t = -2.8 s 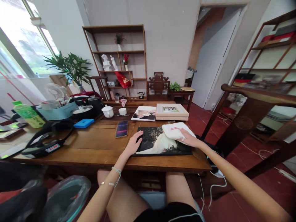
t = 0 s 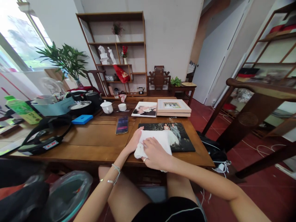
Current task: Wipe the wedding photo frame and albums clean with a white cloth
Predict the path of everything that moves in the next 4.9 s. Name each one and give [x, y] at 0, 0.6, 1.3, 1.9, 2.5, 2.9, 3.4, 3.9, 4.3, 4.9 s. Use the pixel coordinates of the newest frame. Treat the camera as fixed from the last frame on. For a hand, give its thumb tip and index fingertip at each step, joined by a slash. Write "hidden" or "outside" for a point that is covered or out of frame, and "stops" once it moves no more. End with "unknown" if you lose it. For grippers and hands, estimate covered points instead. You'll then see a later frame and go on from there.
white cloth: [154, 144] [148, 124] [175, 125] [157, 127] [159, 126] [160, 149] [162, 124] [162, 145] [168, 124] [166, 131]
left hand: [141, 132]/[144, 128] [145, 137]/[147, 131] [145, 137]/[147, 131] [142, 136]/[146, 129] stops
right hand: [142, 155]/[142, 148] [138, 123]/[141, 122] [165, 126]/[166, 123] [149, 135]/[148, 128] [150, 133]/[148, 123] [152, 166]/[144, 147] [154, 128]/[153, 122] [156, 162]/[148, 143] [160, 130]/[158, 123] [162, 140]/[156, 130]

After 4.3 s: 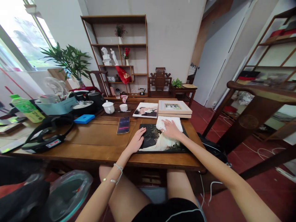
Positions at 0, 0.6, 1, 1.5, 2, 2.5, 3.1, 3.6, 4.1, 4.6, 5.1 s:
white cloth: [169, 125] [167, 132] [170, 135] [173, 127] [172, 147] [180, 126] [176, 131] [178, 143] [179, 127] [184, 146] [178, 125]
right hand: [161, 131]/[159, 124] [163, 141]/[158, 131] [164, 148]/[158, 136] [167, 133]/[163, 125] [168, 163]/[158, 146] [172, 133]/[170, 125] [171, 139]/[166, 128] [175, 159]/[164, 143] [174, 131]/[171, 125] [180, 158]/[170, 144] [172, 129]/[170, 122]

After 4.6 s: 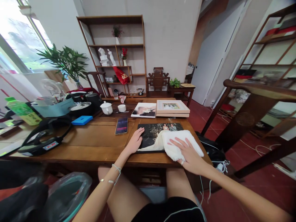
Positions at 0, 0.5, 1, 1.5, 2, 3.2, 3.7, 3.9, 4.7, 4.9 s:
white cloth: [182, 145] [176, 124] [170, 139] [172, 125] [166, 136] [163, 124] [160, 147] [160, 136] [155, 140] [157, 128]
right hand: [178, 157]/[168, 143] [170, 128]/[168, 122] [168, 153]/[159, 139] [165, 133]/[162, 126] [162, 148]/[155, 136] [156, 130]/[154, 123] [151, 164]/[145, 145] [151, 147]/[148, 134] [144, 150]/[145, 138] [147, 131]/[150, 129]

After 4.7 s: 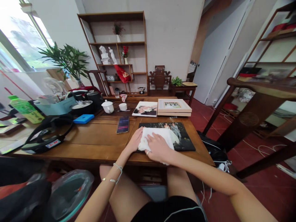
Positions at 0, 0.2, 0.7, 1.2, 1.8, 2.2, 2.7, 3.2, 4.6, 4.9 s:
white cloth: [156, 139] [159, 127] [150, 123] [175, 127] [160, 125] [158, 133] [161, 126] [160, 145] [173, 124] [166, 143]
right hand: [145, 150]/[146, 138] [149, 130]/[151, 128] [143, 126]/[146, 125] [167, 135]/[165, 128] [152, 133]/[151, 126] [150, 145]/[148, 132] [153, 134]/[152, 124] [150, 161]/[147, 142] [163, 131]/[164, 123] [159, 161]/[153, 143]

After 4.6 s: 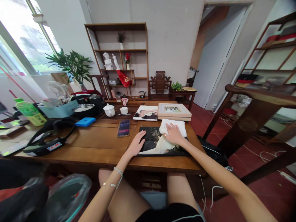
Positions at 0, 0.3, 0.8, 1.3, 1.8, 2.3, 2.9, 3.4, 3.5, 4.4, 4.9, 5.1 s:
white cloth: [173, 128] [167, 147] [177, 128] [165, 147] [182, 133] [167, 139] [187, 148] [173, 130] [178, 129] [169, 128] [161, 146] [178, 133]
right hand: [164, 135]/[164, 127] [159, 165]/[153, 147] [168, 133]/[167, 125] [159, 162]/[153, 146] [173, 141]/[172, 131] [161, 149]/[157, 137] [181, 160]/[173, 145] [167, 138]/[165, 128] [170, 134]/[170, 126] [159, 136]/[159, 127] [155, 161]/[150, 145] [170, 140]/[168, 130]

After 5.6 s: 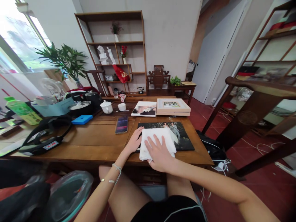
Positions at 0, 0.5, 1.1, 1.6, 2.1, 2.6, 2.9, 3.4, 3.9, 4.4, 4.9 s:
white cloth: [157, 142] [155, 143] [148, 124] [169, 123] [158, 139] [168, 135] [173, 129] [172, 140] [158, 139] [196, 123] [191, 146]
dark wedding photo frame with stand: [163, 136] [163, 136] [163, 136] [163, 136] [163, 136] [163, 136] [163, 136] [163, 136] [163, 136] [169, 108] [164, 127]
left hand: [143, 135]/[146, 129] [142, 134]/[146, 129] [142, 136]/[145, 129] [142, 135]/[146, 129] [142, 135]/[146, 129] [141, 134]/[144, 128] [141, 134]/[140, 126] [136, 131]/[132, 124] [123, 127]/[125, 123] [157, 132]/[157, 130] [141, 132]/[142, 132]
right hand: [147, 159]/[144, 141] [145, 158]/[143, 141] [140, 124]/[143, 123] [161, 128]/[162, 125] [150, 152]/[147, 139] [161, 148]/[156, 136] [169, 138]/[165, 129] [164, 157]/[159, 140] [154, 149]/[146, 139] [179, 117]/[187, 114] [193, 131]/[191, 128]

